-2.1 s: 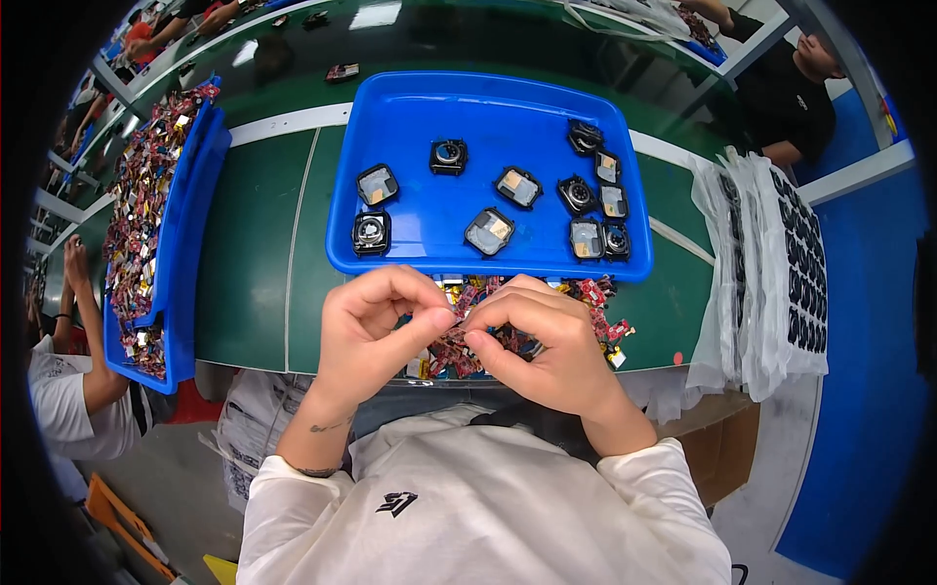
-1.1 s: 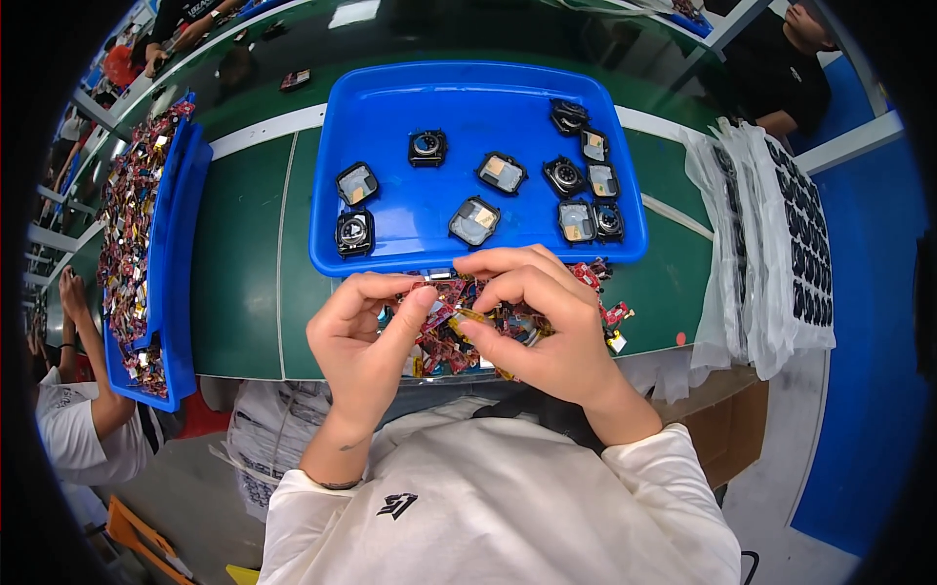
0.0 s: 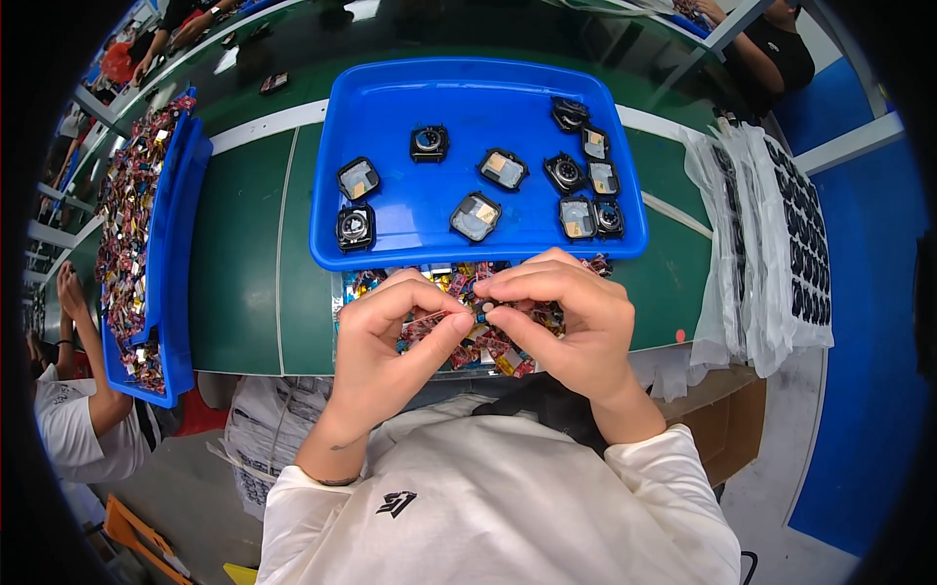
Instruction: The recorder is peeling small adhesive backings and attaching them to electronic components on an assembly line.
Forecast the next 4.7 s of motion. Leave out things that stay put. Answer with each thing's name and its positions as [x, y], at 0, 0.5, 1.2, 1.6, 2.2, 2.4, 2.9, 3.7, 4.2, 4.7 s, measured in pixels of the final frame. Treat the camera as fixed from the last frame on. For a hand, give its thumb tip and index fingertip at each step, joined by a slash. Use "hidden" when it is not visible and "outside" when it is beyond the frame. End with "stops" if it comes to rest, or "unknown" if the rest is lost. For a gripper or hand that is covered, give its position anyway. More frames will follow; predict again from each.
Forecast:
black smartwatch case: [577, 218] [577, 218] [577, 218] [577, 215] [560, 248] [511, 288] [494, 296] [501, 296] [506, 281] [544, 302]
red circuit board with battery: [447, 314] [444, 322] [422, 335] [409, 324] [408, 336] [436, 315] [445, 304] [461, 311] [489, 286] [499, 293]
left hand: [469, 323]/[464, 311] [471, 323]/[471, 314] [469, 347]/[465, 341] [447, 327]/[444, 324] [454, 331]/[448, 324] [471, 306]/[468, 296] [461, 295]/[461, 286] [482, 300]/[478, 280] [470, 311]/[467, 288] [470, 315]/[470, 299]
right hand: [502, 308]/[499, 297] [496, 325]/[485, 325] [487, 312]/[494, 309] [539, 288]/[552, 250] [552, 239]/[548, 218] [504, 287]/[493, 256] [486, 306]/[470, 264] [505, 282]/[491, 250] [508, 272]/[497, 247] [507, 284]/[507, 273]

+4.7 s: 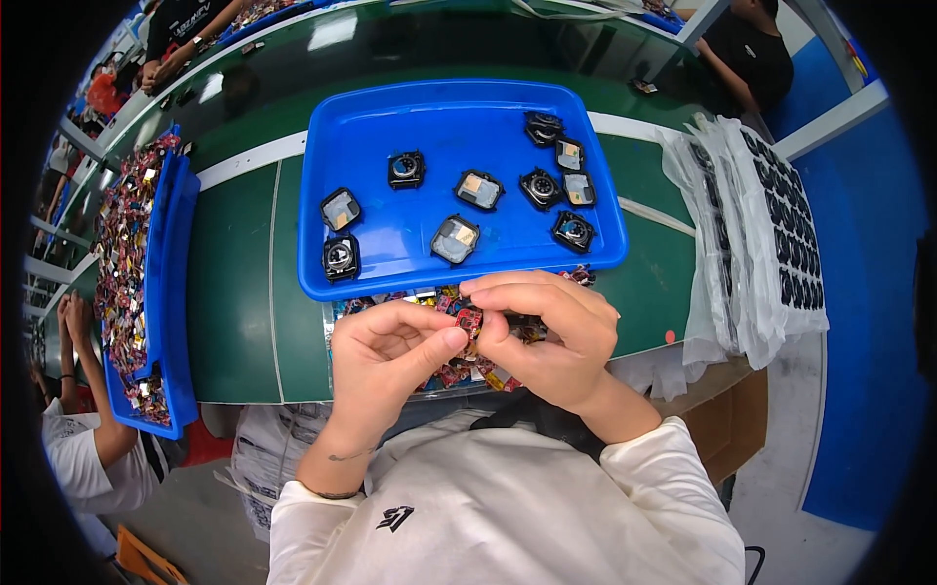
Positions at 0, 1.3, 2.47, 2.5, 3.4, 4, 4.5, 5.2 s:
black smartwatch case: [515, 322] [312, 108] [298, 116] stops
black smartwatch case: [572, 231] [572, 231] [572, 231] [572, 231] [572, 231] [572, 231] [572, 231] [582, 215]
red circuit board with battery: [467, 319] [308, 105] [292, 116] stops
red circuit board with battery: hidden [480, 306] [453, 334] [453, 334] [442, 313] [457, 352] [443, 350] [424, 358]
left hand: [454, 336]/[453, 320] [308, 98]/[298, 115] [430, 327]/[421, 317] [430, 325]/[420, 314] [423, 324]/[405, 321] [467, 351]/[467, 343] [449, 348]/[455, 336] [452, 367]/[446, 362]
right hand: [488, 303]/[485, 293] [500, 328]/[496, 305] [473, 340]/[474, 330] [474, 339]/[475, 330] [482, 315]/[480, 297] [493, 358]/[503, 357] [507, 307]/[500, 293] [574, 228]/[578, 200]

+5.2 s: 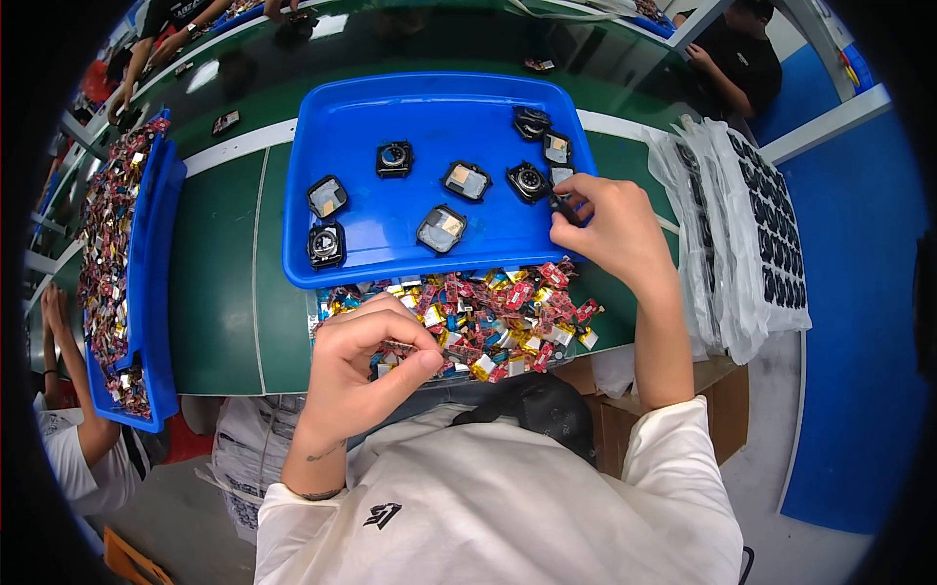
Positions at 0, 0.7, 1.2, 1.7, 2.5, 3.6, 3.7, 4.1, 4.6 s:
black smartwatch case: [568, 209] [472, 281] [466, 282] [487, 275] [480, 273] [295, 89] [292, 88] [209, 119] [209, 119]
red circuit board with battery: [410, 348] [425, 296] [418, 294] [448, 285] [461, 280] [297, 83] [295, 81] [212, 113] [212, 113]
left hand: [438, 357]/[432, 351] [455, 293]/[455, 284] [449, 284]/[449, 279] [448, 291]/[446, 275] [444, 290]/[431, 262] [284, 86]/[274, 92] [288, 89]/[284, 88] [333, 309]/[318, 316] [381, 325]/[376, 315]
right hand: [560, 222]/[564, 194] [472, 297]/[468, 257] [466, 296]/[461, 264] [491, 265]/[492, 245] [471, 292]/[481, 265] [461, 325]/[452, 311] [464, 318]/[452, 303] [468, 296]/[466, 284] [447, 327]/[447, 307]

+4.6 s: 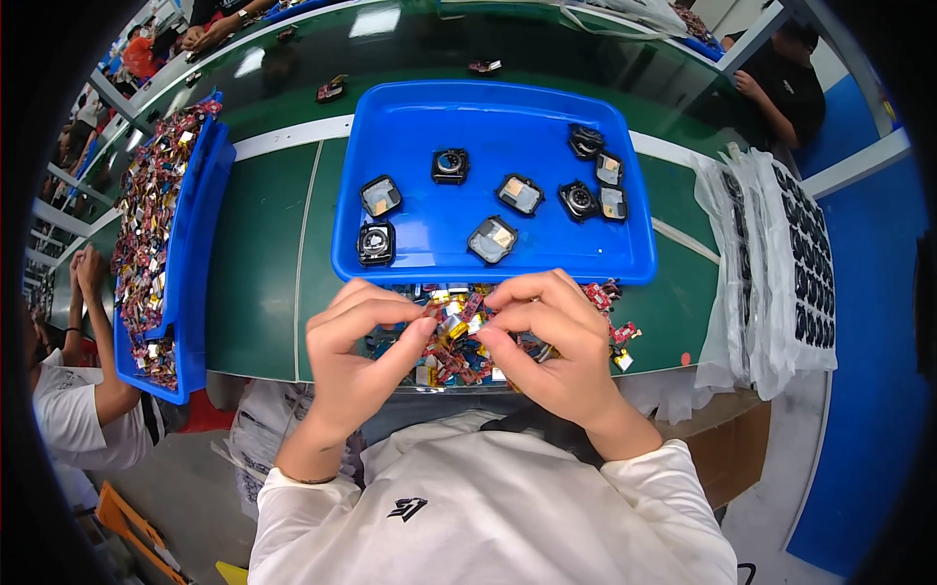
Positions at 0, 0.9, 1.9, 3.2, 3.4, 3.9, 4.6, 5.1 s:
black smartwatch case: [492, 238] [492, 238] [492, 238] [514, 246] [515, 255] [509, 304] [506, 307] [518, 303]
red circuit board with battery: [435, 312] [473, 288] [498, 348] [445, 330] [440, 323] [458, 308] [451, 310] [474, 301]
left hand: [425, 327]/[421, 317] [470, 312]/[476, 286] [500, 355]/[494, 342] [476, 330]/[471, 324] [475, 318]/[470, 315] [486, 306]/[486, 300] [483, 304]/[483, 302] [488, 308]/[484, 285]
right hand: [489, 335]/[492, 317] [512, 337]/[530, 312] [517, 348]/[522, 351] [534, 251]/[550, 229] [520, 259]/[528, 236] [508, 319]/[489, 280] [504, 314]/[489, 279] [527, 293]/[511, 270]

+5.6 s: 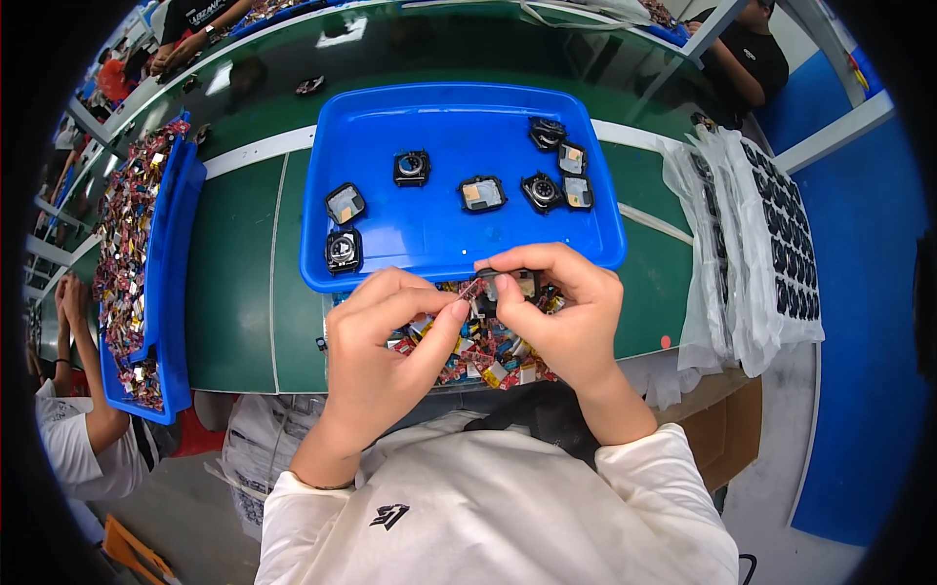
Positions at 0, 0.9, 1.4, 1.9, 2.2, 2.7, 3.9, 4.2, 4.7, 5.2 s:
black smartwatch case: [505, 288] [470, 195] [461, 77] [454, 71] stops
red circuit board with battery: [470, 290] [458, 185] [465, 77] stops
red circuit board with battery: hidden hidden hidden hidden [370, 309] [455, 328] [454, 343] [458, 339] [454, 332] [458, 343]
left hand: [454, 311]/[451, 302] [448, 186]/[435, 183] [452, 75]/[438, 79] [358, 244]/[351, 242] [349, 320]/[354, 308] [437, 333]/[434, 310] [445, 347]/[436, 341] [452, 347]/[440, 337] [448, 334]/[452, 311] [467, 349]/[462, 337]
right hand: [497, 276]/[492, 260] [553, 255]/[558, 232] [542, 249]/[547, 244] [550, 245]/[552, 249] [541, 247]/[543, 248] [451, 346]/[455, 316] [465, 342]/[474, 326] [473, 346]/[466, 327] [484, 329]/[469, 297] [486, 333]/[487, 316]

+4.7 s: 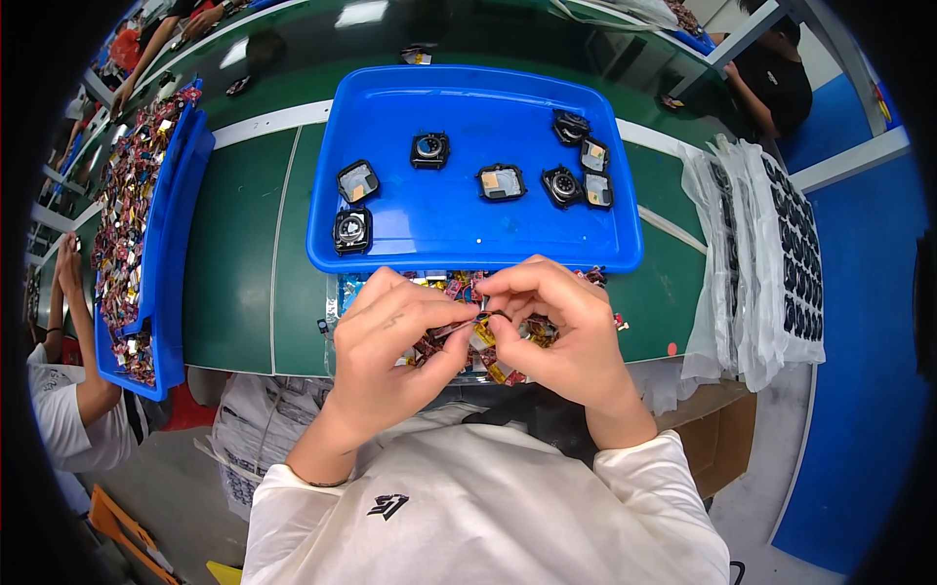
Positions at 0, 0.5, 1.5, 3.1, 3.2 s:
black smartwatch case: [561, 186] [561, 186] [561, 186] [501, 287] [501, 287]
red circuit board with battery: [466, 323] [469, 335] [424, 334] [448, 305] [448, 305]
left hand: [458, 325]/[465, 302] [477, 342]/[473, 329] [454, 342]/[451, 337] [476, 291]/[474, 287] [476, 291]/[474, 286]
right hand: [496, 322]/[484, 288] [498, 327]/[502, 310] [517, 313]/[511, 295] [500, 298]/[484, 254] [500, 297]/[484, 255]

